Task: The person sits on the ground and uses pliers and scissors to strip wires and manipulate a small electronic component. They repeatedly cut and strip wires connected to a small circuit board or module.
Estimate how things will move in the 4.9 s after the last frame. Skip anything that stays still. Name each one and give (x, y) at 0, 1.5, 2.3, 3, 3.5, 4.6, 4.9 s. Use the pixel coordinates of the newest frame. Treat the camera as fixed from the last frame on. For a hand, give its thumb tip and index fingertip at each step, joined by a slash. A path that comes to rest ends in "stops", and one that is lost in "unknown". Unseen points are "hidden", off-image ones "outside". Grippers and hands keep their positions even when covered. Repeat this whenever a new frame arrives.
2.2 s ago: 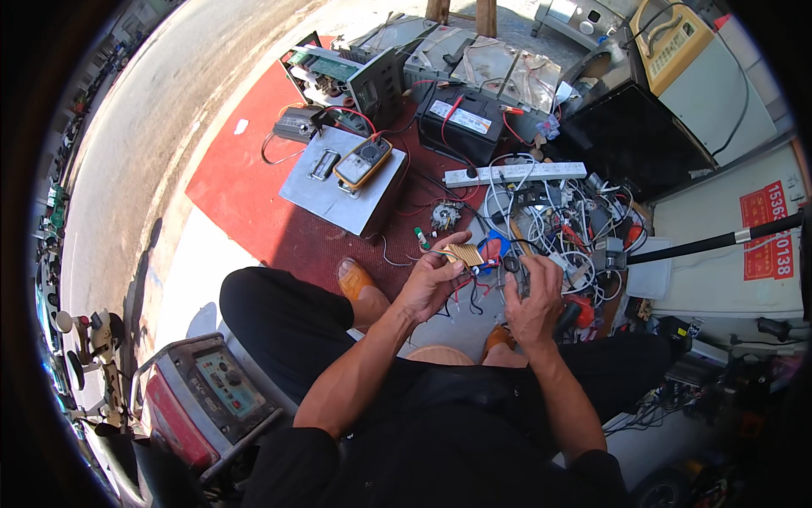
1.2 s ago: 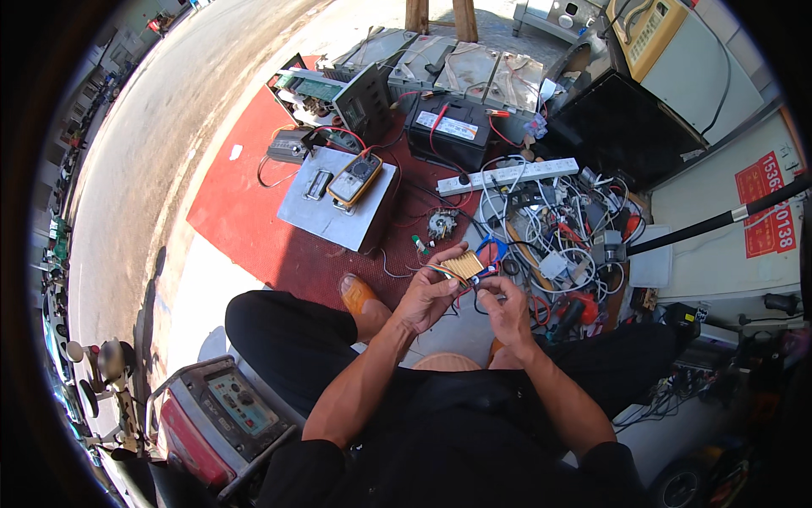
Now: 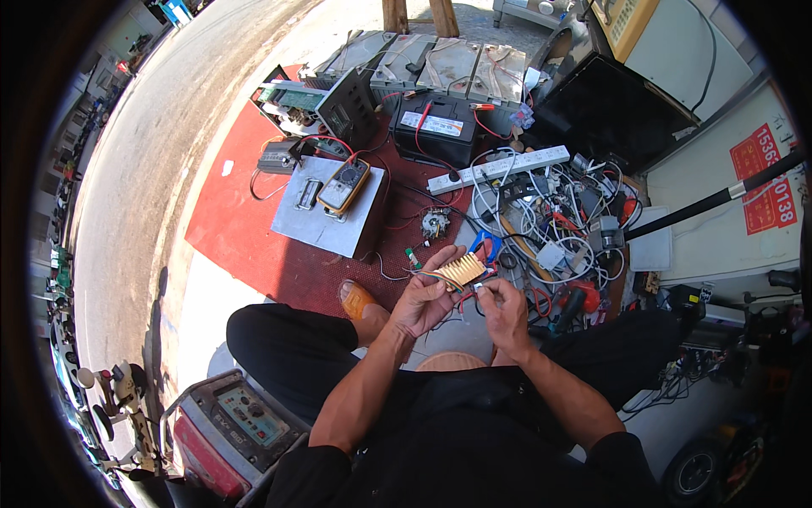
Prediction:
gold heatsink module with wires: (462, 269) (444, 258) (461, 279) (448, 275) (456, 281) stops
left hand: (442, 284)/(453, 245) (423, 268)/(431, 233) (459, 284)/(466, 274) (451, 285)/(452, 267) (459, 293)/(460, 272) (461, 296)/(464, 275) (458, 292)/(458, 270)
right hand: (481, 287)/(480, 292) (486, 301)/(479, 306) (508, 232)/(502, 228) (514, 256)/(516, 237) (485, 292)/(478, 290) stops

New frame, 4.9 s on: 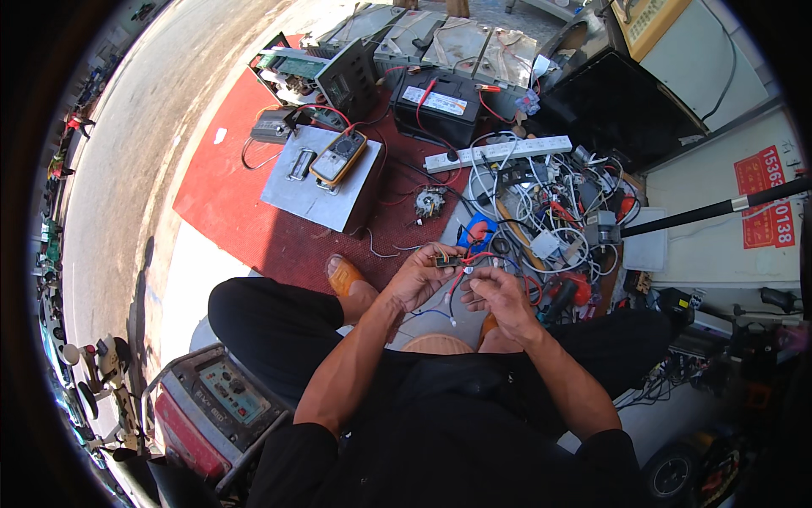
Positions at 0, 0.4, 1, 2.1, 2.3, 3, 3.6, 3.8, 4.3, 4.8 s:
gold heatsink module with wires: (447, 260) (450, 261) (451, 257) (450, 259) (452, 261) (462, 265) (478, 272) stops
left hand: (450, 274)/(452, 251) (452, 275)/(454, 252) (453, 267)/(452, 247) (455, 266)/(454, 258) (456, 268)/(456, 262) (469, 276)/(463, 268) (459, 264)/(459, 250) (446, 256)/(450, 244) (452, 252)/(452, 254) (441, 245)/(444, 249)
right hand: (474, 279)/(468, 279) (462, 284)/(464, 278) (475, 278)/(476, 274) (467, 281)/(469, 274) (466, 280)/(468, 273) (470, 281)/(473, 265) (477, 278)/(483, 263) stops

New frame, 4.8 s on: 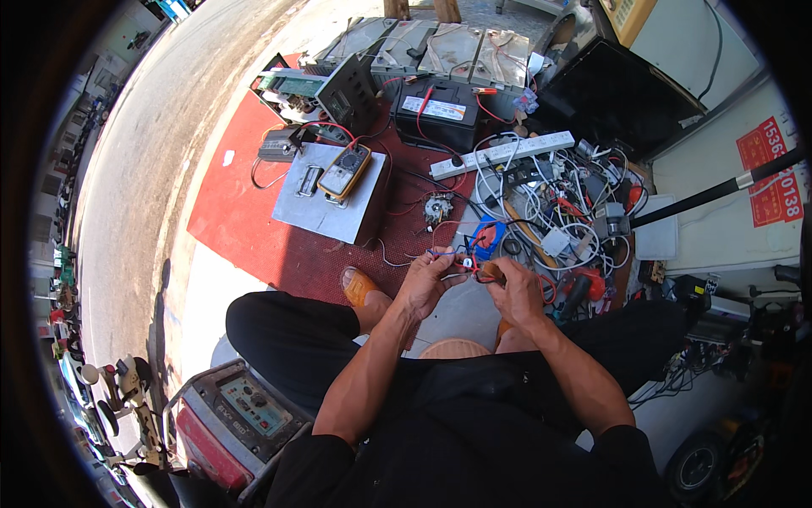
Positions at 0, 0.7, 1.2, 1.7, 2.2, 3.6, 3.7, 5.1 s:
gold heatsink module with wires: (487, 272) (470, 295) (471, 302) (469, 301) (455, 278) (444, 290) (444, 289) (454, 296)
left hand: (450, 250)/(453, 253) (450, 253)/(450, 251) (448, 259)/(444, 237) (462, 271)/(461, 267) (467, 277)/(466, 266) (446, 248)/(447, 251) (447, 248)/(448, 252) (471, 264)/(469, 268)
right hand: (490, 280)/(493, 266) (479, 302)/(485, 295) (477, 308)/(480, 302) (476, 305)/(475, 292) (490, 270)/(482, 273) (479, 281)/(479, 266) (479, 278)/(480, 266) (486, 262)/(475, 258)

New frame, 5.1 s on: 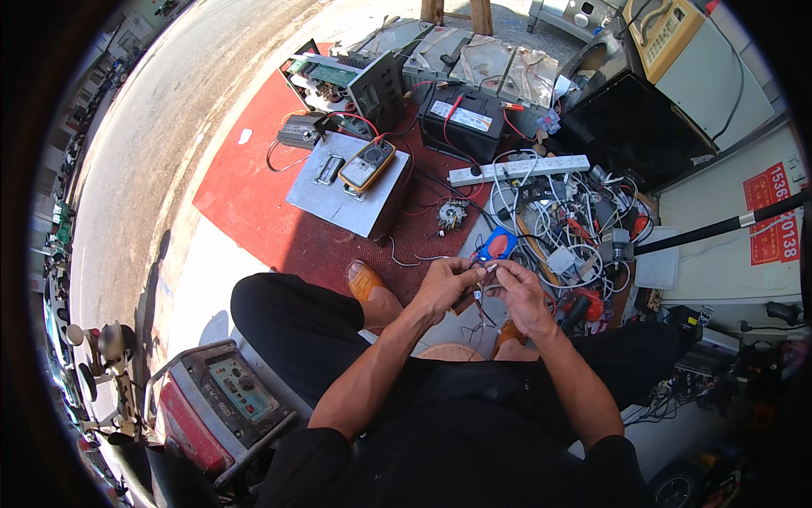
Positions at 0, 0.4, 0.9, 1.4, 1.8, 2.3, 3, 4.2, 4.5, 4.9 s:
gold heatsink module with wires: (464, 300) (464, 292) (449, 279) (444, 272) (453, 268) (462, 274) (465, 280) (457, 262) (465, 264) (470, 266)
red-handled scissors: (547, 303) (547, 303) (547, 303) (547, 303) (547, 303) (547, 303) (547, 303) (535, 300) (523, 300) (523, 300)
left hand: (484, 270)/(481, 274) (478, 267)/(478, 270) (450, 244)/(456, 254) (443, 242)/(447, 243) (450, 249)/(453, 251) (471, 251)/(473, 254) (472, 263)/(484, 244) (459, 244)/(464, 237) (467, 245)/(468, 239) (470, 252)/(477, 241)
right hand: (499, 270)/(488, 265) (493, 270)/(488, 270) (559, 239)/(556, 240) (511, 305)/(510, 298) (494, 294)/(496, 294) (509, 270)/(510, 265) (508, 302)/(506, 297) (549, 297)/(545, 300) (542, 305)/(534, 303) (574, 276)/(584, 270)

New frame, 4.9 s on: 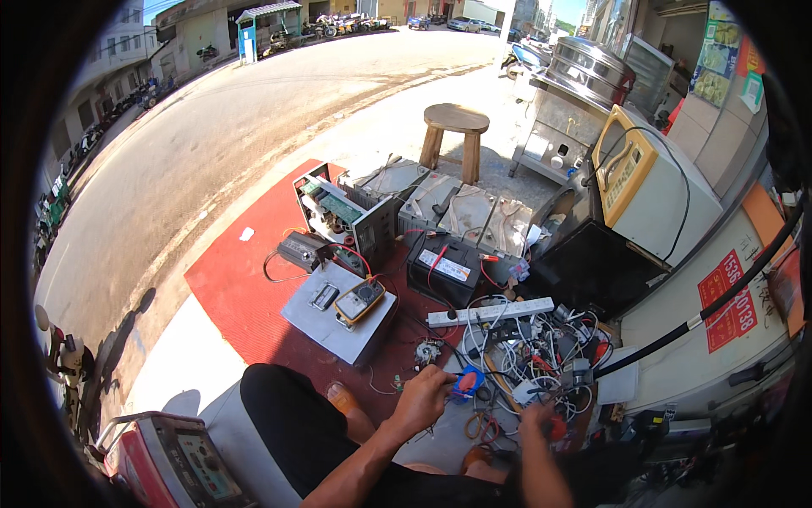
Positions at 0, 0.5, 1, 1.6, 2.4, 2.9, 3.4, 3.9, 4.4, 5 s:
gold heatsink module with wires: (444, 396) (443, 406) (448, 401) (448, 410) (449, 416) (446, 415) (446, 416) (445, 418) (438, 411) (413, 416)
black-handled pliers: (538, 409) (643, 366) (484, 421) (483, 393) (483, 400) (480, 398) (477, 430) (480, 427) (475, 422) (450, 437)
left hand: (445, 385)/(452, 377) (452, 383)/(453, 377) (455, 383)/(455, 375) (446, 382)/(450, 376) (452, 395)/(456, 389) (449, 394)/(455, 388) (450, 393)/(455, 385) (450, 393)/(454, 388) (454, 392)/(457, 385) (433, 406)/(435, 401)
right hand: (538, 403)/(547, 397) (642, 359)/(643, 332) (490, 426)/(478, 417) (500, 410)/(504, 376) (507, 405)/(502, 385) (505, 402)/(502, 386) (481, 446)/(464, 448) (488, 439)/(470, 445) (478, 431)/(465, 449) (443, 432)/(440, 443)

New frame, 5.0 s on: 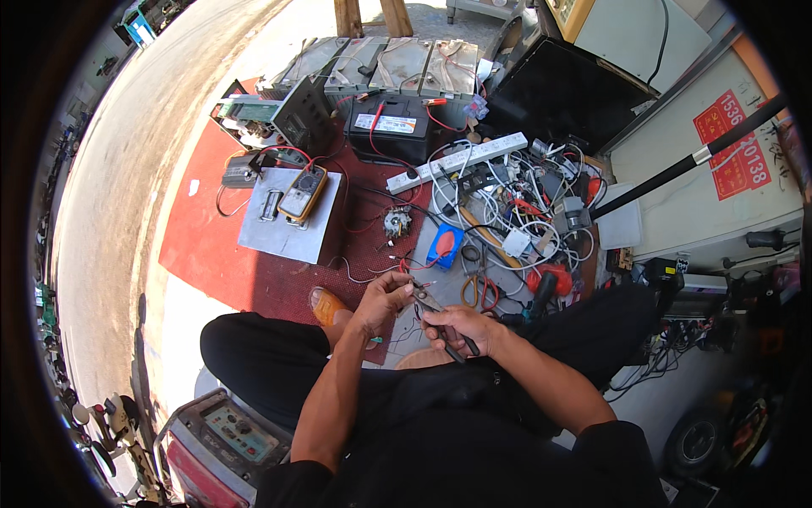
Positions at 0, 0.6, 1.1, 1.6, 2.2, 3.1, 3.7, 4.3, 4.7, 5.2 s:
gold heatsink module with wires: (392, 301) (403, 292) (407, 295) (401, 295) (411, 305) (413, 307) (411, 307) (409, 307) (411, 307) (417, 295)
black-handled pliers: (435, 317) (445, 317) (450, 310) (459, 288) (452, 269) (452, 270) (451, 271) stops
left hand: (410, 284)/(411, 277) (425, 289)/(423, 281) (417, 279)/(427, 275) (410, 270)/(418, 278) (410, 269)/(414, 280) (411, 270)/(416, 279) (411, 271)/(416, 279) (411, 273)/(416, 280) (417, 267)/(425, 273) (426, 265)/(430, 266)
right hand: (425, 313)/(426, 327) (434, 323)/(436, 334) (446, 324)/(444, 331) (472, 310)/(462, 295) (480, 272)/(467, 241) (479, 266)/(466, 239) (479, 267)/(465, 246) (478, 269)/(470, 259) (478, 283)/(468, 264) (464, 288)/(464, 274)

